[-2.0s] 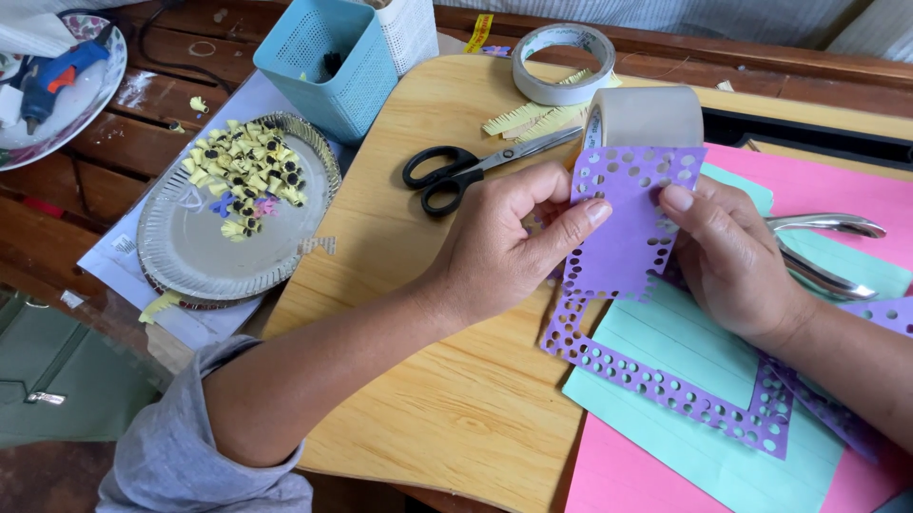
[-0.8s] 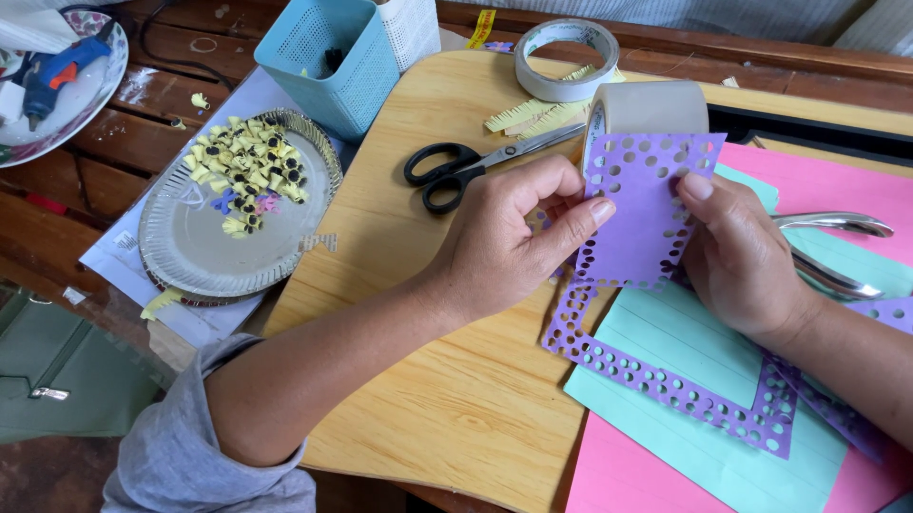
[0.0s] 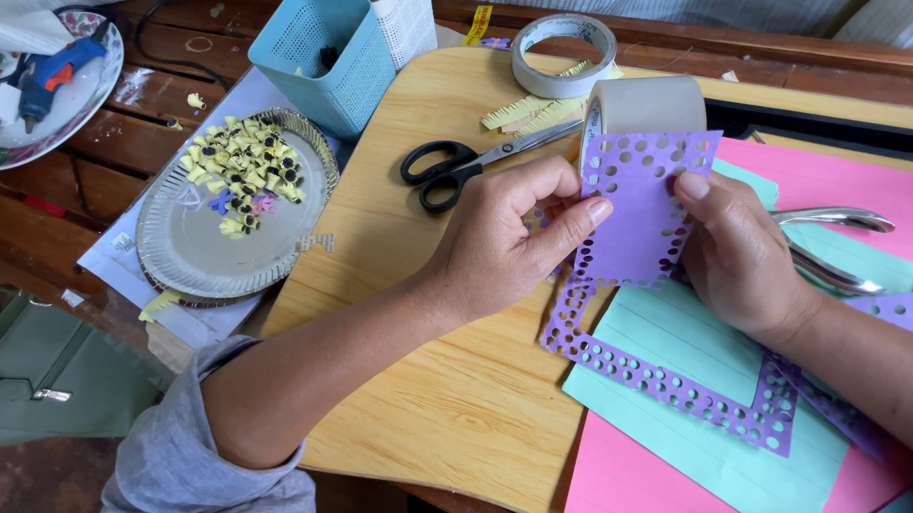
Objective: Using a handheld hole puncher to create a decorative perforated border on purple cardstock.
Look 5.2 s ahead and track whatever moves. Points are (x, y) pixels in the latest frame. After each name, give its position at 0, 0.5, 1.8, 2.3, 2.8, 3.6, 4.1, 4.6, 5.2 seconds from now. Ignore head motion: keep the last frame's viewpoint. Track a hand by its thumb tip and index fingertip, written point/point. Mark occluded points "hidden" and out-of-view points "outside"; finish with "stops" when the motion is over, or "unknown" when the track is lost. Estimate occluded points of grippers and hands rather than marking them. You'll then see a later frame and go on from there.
purple card with punched border: (641, 207) (640, 206) (728, 140) (730, 106) (723, 117) (808, 59) (790, 66) (822, 132) (751, 93)
wide clear packing tape roll: (643, 113) (642, 113) (657, 89) (443, 72) (425, 75) stops
left hand: (602, 204)/(568, 225) (601, 202)/(567, 223) (603, 188)/(608, 162) (403, 123)/(437, 114) (396, 119)/(434, 83) (571, 125)/(601, 135) (650, 209)/(642, 226) (660, 226)/(654, 205) (681, 148)/(683, 135)
right hand: (683, 175)/(621, 208) (680, 176)/(614, 196) (713, 157)/(675, 200) (738, 106)/(739, 102) (728, 113)/(723, 111) (810, 70)/(869, 89) (814, 63)/(810, 21) (834, 121)/(788, 82) (755, 117)/(770, 34)

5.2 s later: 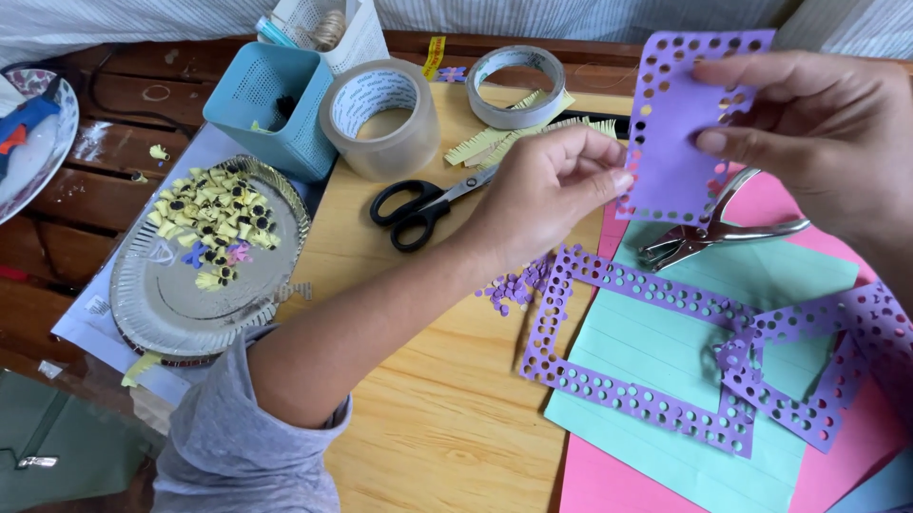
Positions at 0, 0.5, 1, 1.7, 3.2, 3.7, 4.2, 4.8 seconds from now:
purple card with punched border: (688, 125) (733, 94) (692, 50) hidden (610, 195) (685, 146) (692, 135) (684, 154)
metal handheld hole puncher: (713, 232) (713, 232) (712, 239) (677, 195) (508, 215) (547, 225) (626, 304) (548, 187)
left hand: (630, 181)/(630, 168) (608, 196)/(581, 206) (651, 240)/(638, 229) (692, 227)/(660, 173) (547, 225)/(552, 158) (578, 241)/(594, 213) (646, 343)/(659, 276) (570, 235)/(592, 229)
right hand: (695, 145)/(700, 67) (758, 83)/(768, 61) (780, 82)/(759, 6) (644, 235)/(670, 249) (619, 217)/(686, 83) (675, 149)/(688, 131) (681, 145)/(692, 131) (732, 153)/(693, 116)

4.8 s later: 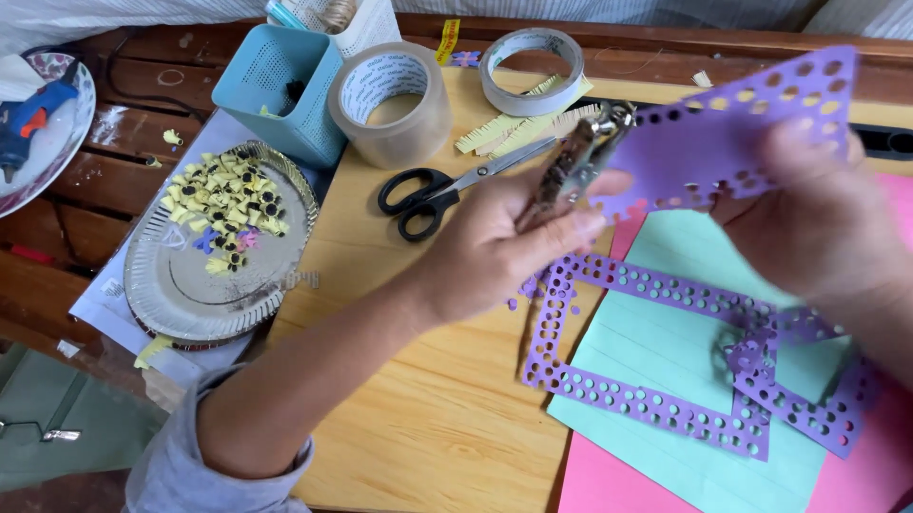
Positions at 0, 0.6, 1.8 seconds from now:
purple card with punched border: (720, 140) (667, 184) (668, 253)
metal handheld hole puncher: (571, 174) (554, 190) (566, 225)
left hand: (594, 224)/(617, 218) (527, 253)/(536, 215) (563, 248)/(551, 204)
right hand: (773, 139)/(729, 100) (650, 200)/(625, 183) (624, 247)/(613, 213)

